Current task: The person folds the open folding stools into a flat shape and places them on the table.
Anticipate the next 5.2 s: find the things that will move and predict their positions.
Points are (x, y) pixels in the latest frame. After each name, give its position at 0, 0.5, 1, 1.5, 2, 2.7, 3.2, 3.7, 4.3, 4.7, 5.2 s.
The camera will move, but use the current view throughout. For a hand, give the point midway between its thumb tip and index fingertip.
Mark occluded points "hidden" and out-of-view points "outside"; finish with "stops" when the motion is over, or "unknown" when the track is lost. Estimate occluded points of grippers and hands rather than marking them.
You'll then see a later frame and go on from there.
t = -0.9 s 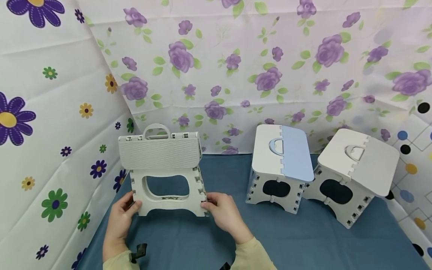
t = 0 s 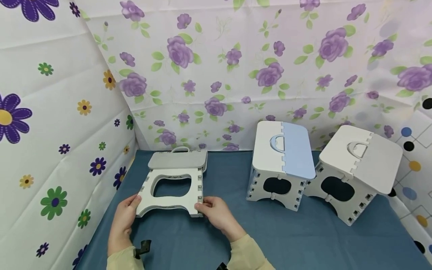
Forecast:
left hand: (139, 191) (137, 194) (138, 191) (139, 194) (141, 195) (140, 192) (136, 186) (141, 182) (144, 182) (146, 181) (147, 181)
right hand: (194, 201) (190, 211) (188, 211) (190, 215) (194, 210) (197, 198) (257, 175) (309, 182) (294, 177) (292, 178) (291, 180)

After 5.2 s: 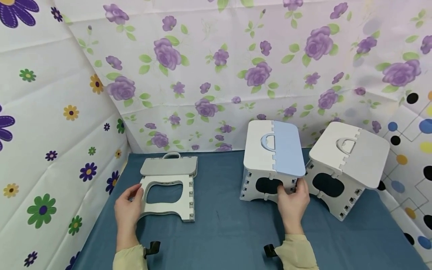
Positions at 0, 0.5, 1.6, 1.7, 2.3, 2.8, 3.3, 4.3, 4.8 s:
blue and white folding stool: (272, 163) (271, 163) (246, 174) (244, 175) (239, 181) (236, 186) stops
left hand: (140, 185) (141, 185) (154, 180) (158, 179) (194, 173) (202, 178) stops
right hand: (283, 178) (281, 180) (267, 180) (267, 179) (266, 182) (264, 181) (263, 181) (272, 172) (273, 173)

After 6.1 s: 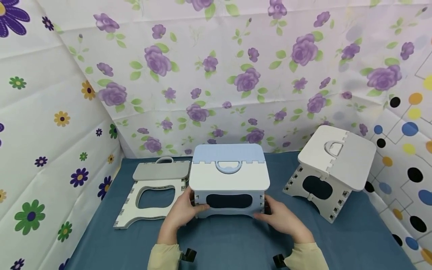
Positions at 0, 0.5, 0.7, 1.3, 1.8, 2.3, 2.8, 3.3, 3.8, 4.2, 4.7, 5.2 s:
left hand: (204, 193) (205, 203) stops

